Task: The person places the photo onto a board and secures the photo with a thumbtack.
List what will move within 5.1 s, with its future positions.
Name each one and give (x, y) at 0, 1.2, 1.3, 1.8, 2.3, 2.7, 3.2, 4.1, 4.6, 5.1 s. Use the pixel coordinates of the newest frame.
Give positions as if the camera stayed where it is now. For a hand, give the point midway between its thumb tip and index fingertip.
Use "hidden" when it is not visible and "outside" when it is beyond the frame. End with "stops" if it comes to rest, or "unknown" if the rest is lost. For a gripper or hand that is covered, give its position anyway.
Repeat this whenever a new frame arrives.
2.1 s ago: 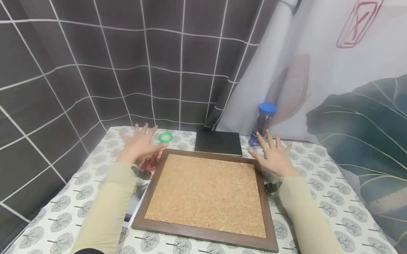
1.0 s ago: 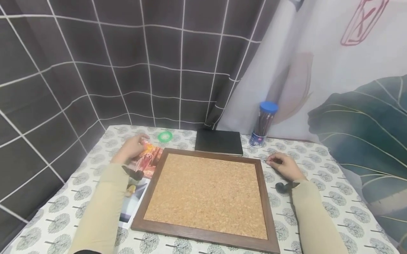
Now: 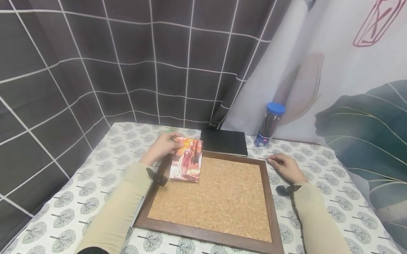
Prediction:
orange autumn dog photo: (186, 159) (185, 174) (184, 174) stops
small thumbtack: hidden hidden hidden hidden hidden hidden (271, 159) (231, 144) (187, 158) (189, 157)
left hand: (184, 142) (183, 161) (183, 161) (184, 160) (183, 160) (184, 160) stops
right hand: (272, 161) (272, 164) (272, 164) (273, 165) (278, 158) (277, 159) (275, 159) (233, 144) (190, 157) (191, 158)

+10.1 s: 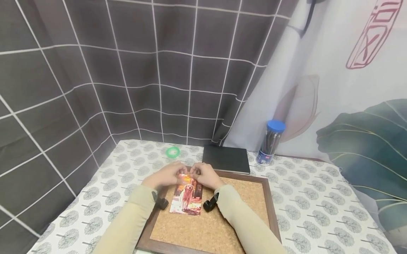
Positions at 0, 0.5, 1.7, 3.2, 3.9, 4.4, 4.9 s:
orange autumn dog photo: (187, 195) (187, 195) (182, 197) (220, 211) stops
white photo with yellow figure: hidden hidden hidden (132, 215) (133, 215) (138, 191) (184, 195)
left hand: (188, 180) (187, 180) (189, 180) (144, 185) (138, 198) (139, 171) (185, 172)
right hand: (193, 176) (193, 176) (223, 165) (281, 180) stops

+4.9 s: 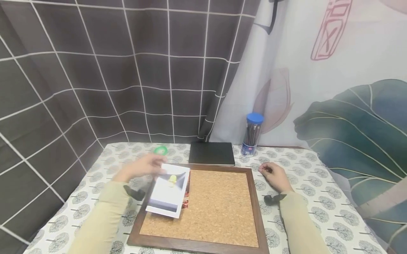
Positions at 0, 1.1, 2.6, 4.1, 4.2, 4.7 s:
white photo with yellow figure: (169, 190) (213, 190) stops
small thumbtack: hidden hidden (245, 166) (213, 175) stops
left hand: (170, 168) (208, 176) (209, 177) stops
right hand: (263, 170) (263, 170) (248, 166) (216, 177) stops

